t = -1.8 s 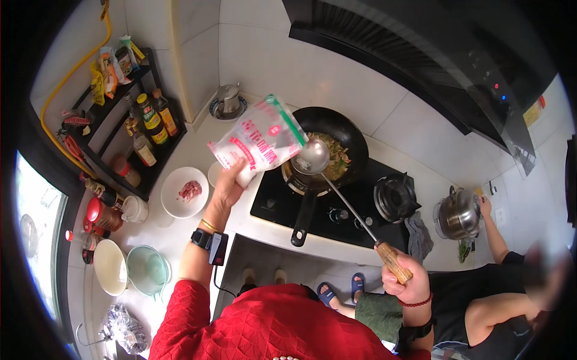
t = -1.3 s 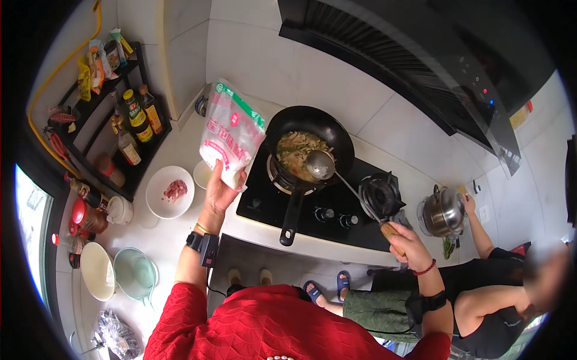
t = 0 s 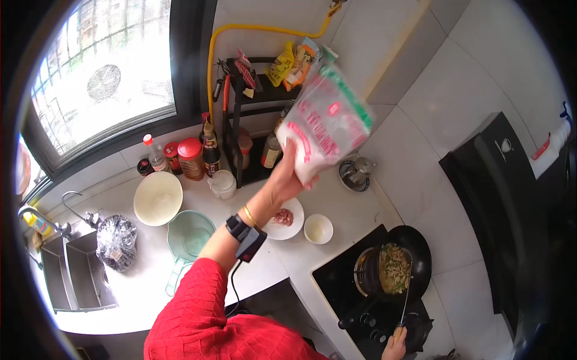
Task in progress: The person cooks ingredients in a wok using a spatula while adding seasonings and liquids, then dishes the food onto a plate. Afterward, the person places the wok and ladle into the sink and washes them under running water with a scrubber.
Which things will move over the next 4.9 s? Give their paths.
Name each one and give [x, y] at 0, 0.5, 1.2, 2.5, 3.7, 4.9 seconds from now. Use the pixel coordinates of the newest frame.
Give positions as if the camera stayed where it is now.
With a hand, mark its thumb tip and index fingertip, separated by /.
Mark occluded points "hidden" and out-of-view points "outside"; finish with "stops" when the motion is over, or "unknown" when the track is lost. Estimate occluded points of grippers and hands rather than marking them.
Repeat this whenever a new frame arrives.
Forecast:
pink and white seasoning bag: [325, 124] [294, 59] [282, 64] [289, 79] stops
steel ladle with wooden handle: [407, 297] [406, 292] [413, 307] [424, 309] [416, 306] [395, 307]
left hand: [288, 138]/[313, 142] [270, 62]/[279, 70] [259, 74]/[253, 70] [290, 271]/[292, 268] [291, 316]/[293, 314] [220, 347]/[221, 344]
right hand: [391, 337]/[403, 327] [389, 334]/[400, 325] outside outside/[439, 351] [395, 335]/[410, 326] [368, 333]/[368, 333]

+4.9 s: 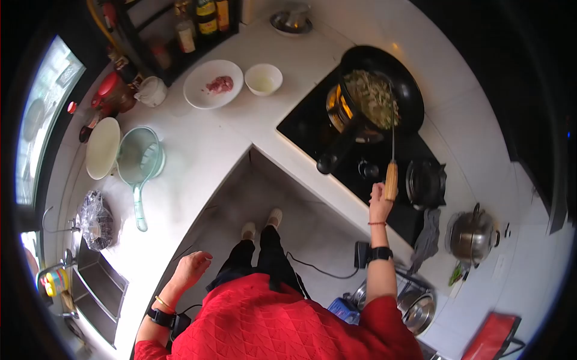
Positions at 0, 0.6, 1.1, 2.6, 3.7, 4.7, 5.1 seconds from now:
large white serving bowl: hidden hidden hidden hidden [223, 294] [121, 259] [136, 248]
gray-brown cabinet door: [329, 238] [371, 243] [361, 266] hidden [358, 252] [348, 245] [348, 245]
left hand: [208, 263]/[209, 259] [271, 269]/[272, 265] [309, 272]/[307, 267] unknown
right hand: [373, 185]/[375, 186] [373, 232]/[371, 226] [354, 272]/[348, 268] unknown

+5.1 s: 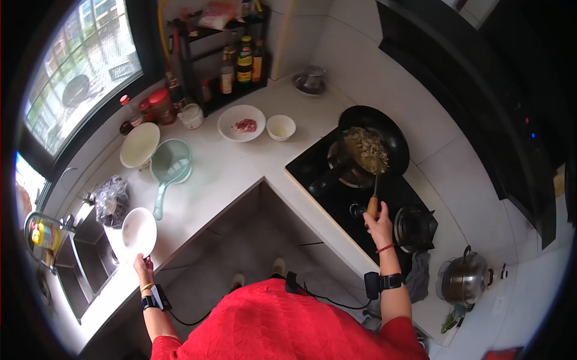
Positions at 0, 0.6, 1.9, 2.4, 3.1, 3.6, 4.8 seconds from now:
steel ladle with wooden handle: [377, 175] [401, 178] [376, 155] [386, 165] [393, 178] [414, 168] hidden
small white bowl: [280, 128] [280, 128] [287, 124] [294, 120] [322, 123] [353, 126] [164, 261]
left hand: [139, 252]/[141, 255] [147, 239]/[150, 241] [279, 128]/[279, 129] [281, 123]/[289, 127] [307, 123]/[314, 130] [343, 125]/[345, 132] [154, 270]/[171, 254]
right hand: [367, 215]/[380, 204] [419, 229]/[412, 220] [403, 208]/[390, 204] [412, 213]/[401, 210] [421, 215]/[404, 211] [445, 230]/[424, 222] [377, 215]/[395, 200]

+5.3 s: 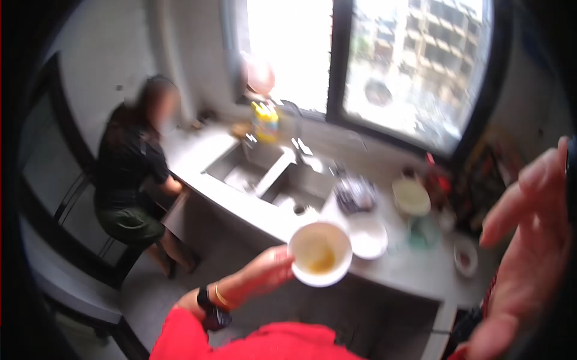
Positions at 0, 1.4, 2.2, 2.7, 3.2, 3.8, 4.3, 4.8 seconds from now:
small white bowl: [319, 254] [244, 264] [260, 259] [305, 293] [393, 320] [266, 228] [312, 233] [313, 235]
left hand: [298, 259]/[310, 257] [185, 313]/[207, 250] [193, 333]/[217, 246] unknown
right hand: outside/[542, 163] [447, 186]/[441, 108] [456, 160]/[451, 111] [479, 149]/[475, 114] [493, 151]/[489, 125] [367, 279]/[355, 260] [395, 277]/[373, 297] [421, 291]/[423, 287]

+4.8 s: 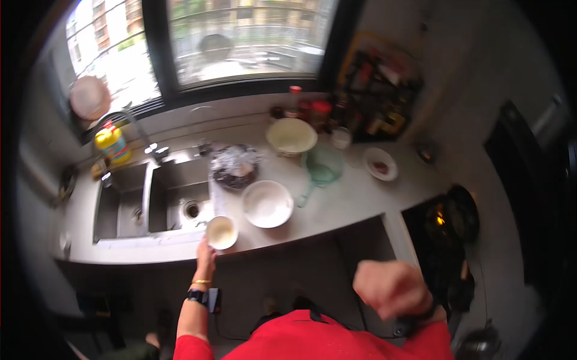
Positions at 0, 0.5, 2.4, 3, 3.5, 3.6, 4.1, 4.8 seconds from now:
steel ladle with wooden handle: hidden [471, 246] [468, 241] [473, 227] [432, 209] [415, 195] [288, 218] [263, 247]
black wok: [463, 214] [463, 214] [462, 214] [464, 206] [409, 191] [389, 194] [231, 236] [195, 246]
left hand: [204, 238]/[209, 237] [296, 240]/[294, 233] [450, 237]/[449, 240] [451, 244]/[446, 247] [406, 271]/[397, 274] [385, 284]/[376, 287] [256, 341]/[251, 338] [243, 339]/[241, 335]
right hand: [380, 311]/[382, 306] [433, 276]/[434, 269] [462, 262]/[463, 259] [466, 261]/[467, 256] [448, 250]/[446, 241] [432, 239]/[428, 231] [346, 258]/[339, 248] [338, 249]/[325, 239]

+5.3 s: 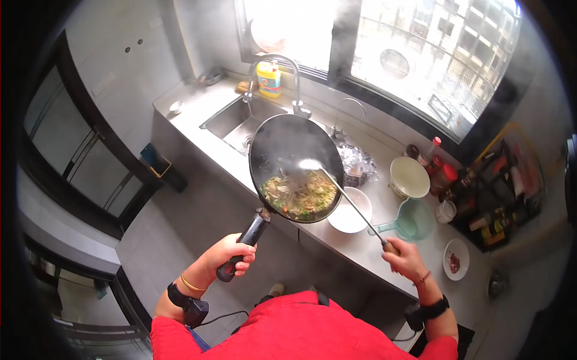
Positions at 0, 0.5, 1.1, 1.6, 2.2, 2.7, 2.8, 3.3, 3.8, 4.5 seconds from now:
steel ladle with wooden handle: [350, 202] [368, 209] [385, 223] [384, 215] [388, 228] [363, 221] [369, 232] [372, 236] [378, 224] [383, 227]
black wok: [297, 168] [314, 170] [334, 173] [338, 172] [334, 173] [331, 173] [328, 173] [327, 175] [330, 173] [335, 169]
left hand: [254, 251]/[255, 249] [272, 248]/[270, 246] [297, 250]/[290, 247] [305, 253]/[299, 250] unknown
right hand: [383, 253]/[383, 243] [397, 254]/[397, 246] [410, 266]/[412, 256] [406, 260]/[409, 250] [415, 268]/[418, 258] [391, 269]/[393, 257] [397, 276]/[398, 265] [403, 272]/[403, 260] [403, 263]/[404, 253] [408, 273]/[411, 261]

